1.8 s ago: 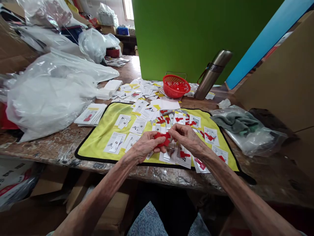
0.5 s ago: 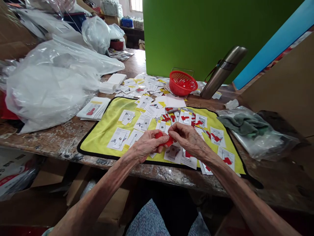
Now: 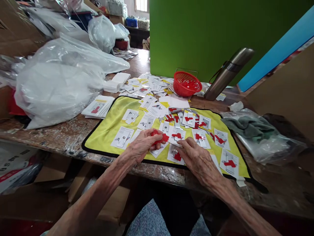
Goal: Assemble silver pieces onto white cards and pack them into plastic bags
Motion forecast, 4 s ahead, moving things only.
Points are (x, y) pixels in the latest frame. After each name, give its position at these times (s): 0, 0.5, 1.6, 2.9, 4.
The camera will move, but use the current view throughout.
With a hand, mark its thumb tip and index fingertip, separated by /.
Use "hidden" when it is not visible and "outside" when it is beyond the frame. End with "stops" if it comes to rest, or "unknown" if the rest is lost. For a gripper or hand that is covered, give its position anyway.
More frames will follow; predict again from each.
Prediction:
bunch of red plastic pieces: (159, 138) (151, 134) (146, 134) (124, 126) (118, 123)
left hand: (167, 135)/(162, 139) (162, 132)/(156, 136) (156, 131)/(150, 132) (129, 119)/(127, 122) (123, 121)/(119, 125)
right hand: (179, 147)/(176, 147) (168, 125)/(170, 131) (155, 129)/(154, 133) (125, 113)/(132, 118) (122, 113)/(121, 115)

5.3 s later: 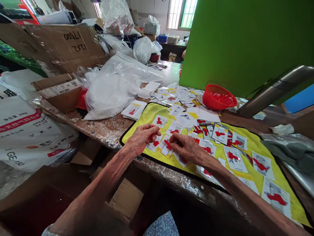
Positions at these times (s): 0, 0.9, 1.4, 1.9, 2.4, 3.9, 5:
bunch of red plastic pieces: (154, 134) (191, 111) hidden hidden hidden hidden hidden
small white plastic bag: hidden hidden hidden hidden (215, 113) (208, 114) (219, 108)
red T-shaped plastic piece: (168, 144) (175, 148) (175, 148) (175, 148) (174, 143) (168, 146) (168, 146)
left hand: (162, 127)/(158, 129) (195, 103)/(201, 103) (231, 73)/(226, 78) (199, 119)/(201, 121) (179, 148)/(177, 145) (202, 119)/(202, 118) (218, 105)/(218, 109)
right hand: (171, 143)/(172, 146) (200, 188)/(195, 189) unknown

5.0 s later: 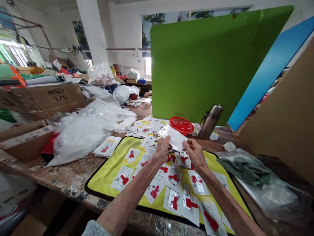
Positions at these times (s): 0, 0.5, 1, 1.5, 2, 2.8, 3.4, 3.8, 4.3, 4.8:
white card with silver and red pieces: (212, 220) (212, 220) (212, 220) (212, 220) (212, 220) (212, 220) (212, 220) (212, 220) (209, 212) (212, 213)
small white plastic bag: (173, 138) (165, 212) outside outside outside outside outside outside outside outside
left hand: (172, 135)/(173, 139) (157, 202)/(159, 193) outside outside outside outside outside outside outside outside
right hand: (184, 139)/(183, 141) (173, 207)/(181, 215) outside outside outside outside outside outside (208, 212)/(216, 217) (209, 213)/(213, 207)

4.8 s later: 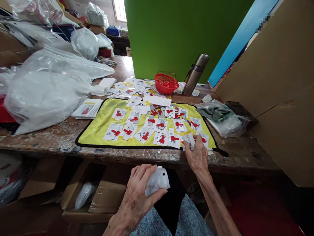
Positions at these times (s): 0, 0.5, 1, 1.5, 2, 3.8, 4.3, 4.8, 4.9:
white card with silver and red pieces: (189, 141) (179, 173) (164, 175) (159, 177) (147, 199) (155, 195) hidden hidden hidden
small white plastic bag: (158, 181) (156, 177) (156, 178) (157, 177) (153, 197) (157, 190) hidden hidden hidden
small white plastic bag: hidden hidden hidden hidden (158, 100) (158, 100) (163, 100) (168, 102) (176, 118)
left hand: (162, 186)/(158, 168) (165, 186)/(159, 163) (166, 187)/(167, 166) (169, 185)/(166, 163) (161, 170)/(159, 174) (159, 180)/(152, 185) (158, 100)/(154, 100) (164, 104)/(162, 105) (168, 115)/(166, 118)
right hand: (187, 140)/(190, 137) (174, 175)/(172, 169) (163, 175)/(167, 165) (162, 169)/(164, 168) (157, 184)/(161, 183) unknown

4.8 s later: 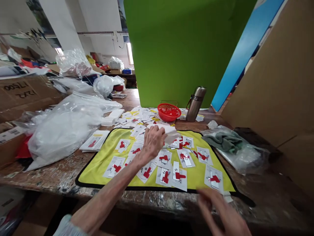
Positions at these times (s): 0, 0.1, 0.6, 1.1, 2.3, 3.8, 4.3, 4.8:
small white plastic bag: (169, 134) (178, 154) outside (148, 224) outside outside outside outside
left hand: (165, 136)/(164, 137) (169, 150)/(168, 152) (160, 210)/(163, 212) (157, 222)/outside outside/(146, 218) outside/(162, 231) outside/(159, 230) outside/(159, 217)
right hand: (197, 192)/(194, 177) (192, 175)/(192, 164) (166, 208)/(164, 205) (153, 229)/outside outside (183, 176)/(189, 175) (178, 173)/(183, 167) (179, 175)/(181, 168)

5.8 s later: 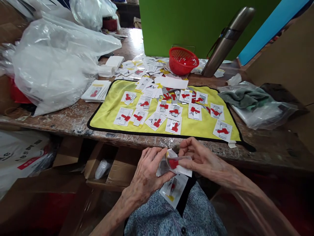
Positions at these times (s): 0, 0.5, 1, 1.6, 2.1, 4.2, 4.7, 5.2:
white card with silver and red pieces: (179, 164) (176, 165) (164, 177) (157, 196) (155, 194) hidden hidden hidden
small white plastic bag: (166, 165) (172, 166) (164, 178) (162, 196) (161, 191) hidden hidden hidden
small white plastic bag: (171, 83) (171, 83) (171, 83) (171, 83) (171, 83) (176, 85) (175, 81) (177, 89)
left hand: (174, 170)/(172, 151) (171, 170)/(175, 154) (173, 175)/(170, 169) (173, 174)/(166, 176) (175, 172)/(165, 176) (170, 83)/(168, 81) (169, 80)/(170, 81) (181, 73)/(176, 80)
right hand: (178, 160)/(179, 154) (174, 162)/(179, 167) (167, 174)/(171, 174) (165, 185)/(174, 184) (162, 186)/(165, 186) unknown

